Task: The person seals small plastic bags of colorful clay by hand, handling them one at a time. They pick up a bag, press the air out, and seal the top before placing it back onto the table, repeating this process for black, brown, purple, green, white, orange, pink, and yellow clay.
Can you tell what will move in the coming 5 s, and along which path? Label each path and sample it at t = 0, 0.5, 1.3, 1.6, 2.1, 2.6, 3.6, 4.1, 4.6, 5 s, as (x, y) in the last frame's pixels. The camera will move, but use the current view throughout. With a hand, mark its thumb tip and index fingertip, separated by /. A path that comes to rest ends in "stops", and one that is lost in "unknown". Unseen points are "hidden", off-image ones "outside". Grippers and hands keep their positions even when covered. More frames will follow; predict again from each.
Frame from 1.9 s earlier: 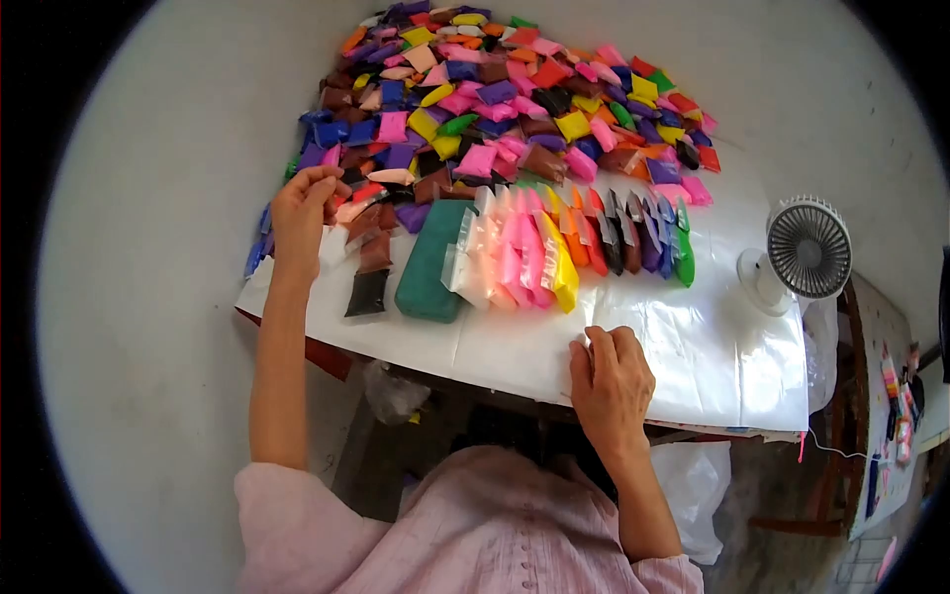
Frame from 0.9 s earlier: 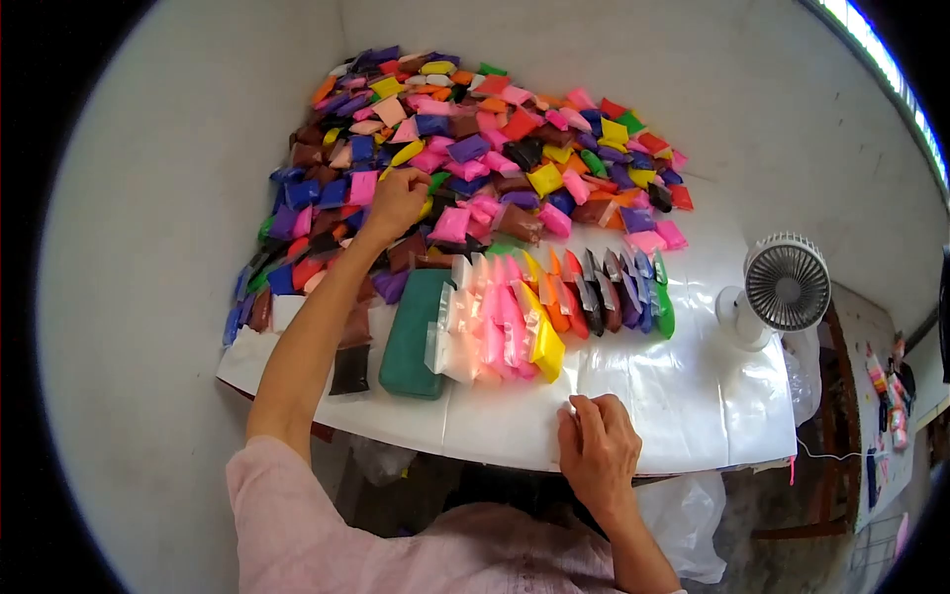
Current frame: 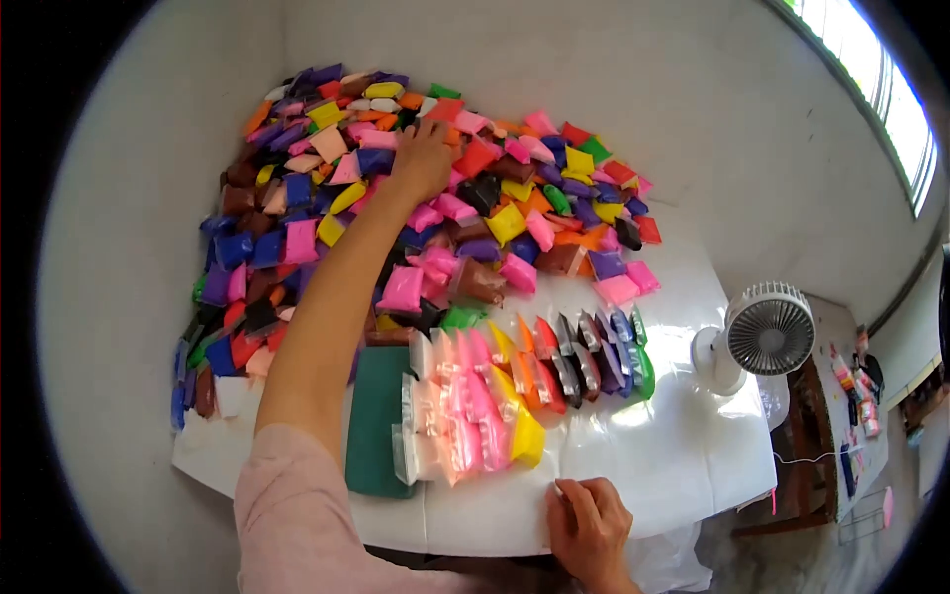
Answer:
orange clay bag: (450, 137) (439, 127) (689, 557) (667, 582) (635, 591) (631, 583) (620, 579) (604, 586) (632, 593) outside
left hand: (445, 161)/(449, 150) (430, 152)/(430, 148) outside/(649, 571) (651, 589)/(652, 570) (624, 576)/(622, 582) outside/(634, 568) (619, 561)/(616, 562) (607, 555)/(611, 564) (606, 587)/(605, 579) outside
right hand: (556, 499)/(561, 488) (555, 500)/(564, 488) (668, 567)/(679, 553) (646, 588)/(653, 575) (644, 576)/(637, 580) (633, 556)/(612, 577) (622, 576)/(606, 583) (609, 591)/(623, 579) (625, 591)/(643, 581) outside/(627, 589)

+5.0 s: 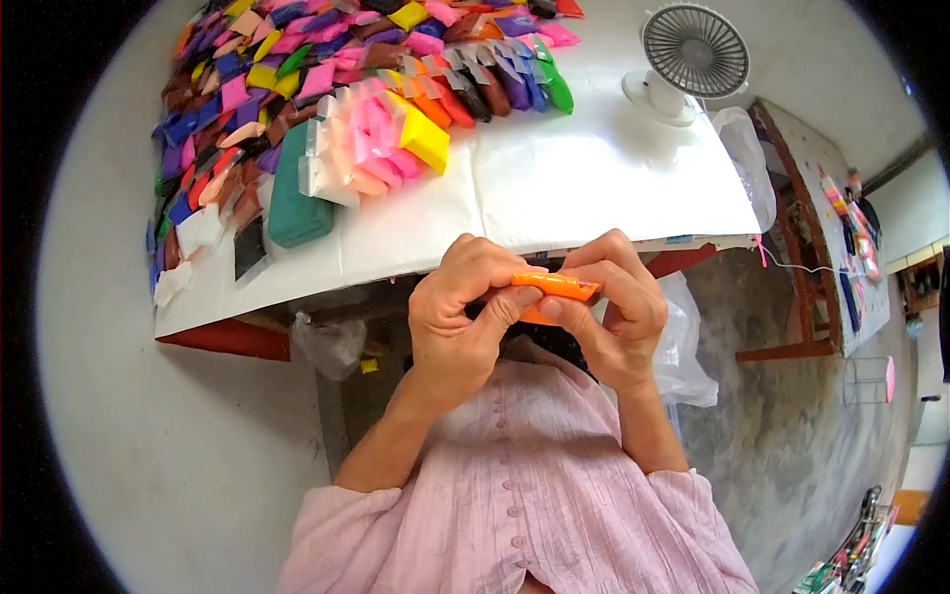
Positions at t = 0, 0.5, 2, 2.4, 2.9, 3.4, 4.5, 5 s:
orange clay bag: (549, 291) (550, 289) (515, 233) (517, 237) (520, 234) (481, 143) (449, 129) (449, 129)
left hand: (538, 289)/(537, 279) (534, 292)/(546, 264) (491, 264)/(484, 261) (489, 270)/(490, 267) (487, 275)/(485, 261) (430, 215)/(428, 203) (404, 233)/(408, 217) (231, 101)/(242, 94)
right hand: (535, 309)/(560, 278) (540, 299)/(561, 268) (534, 268)/(551, 265) (539, 269)/(550, 272) (513, 248)/(514, 230) (480, 166)/(500, 147) (466, 165)/(479, 141) (494, 185)/(502, 170)

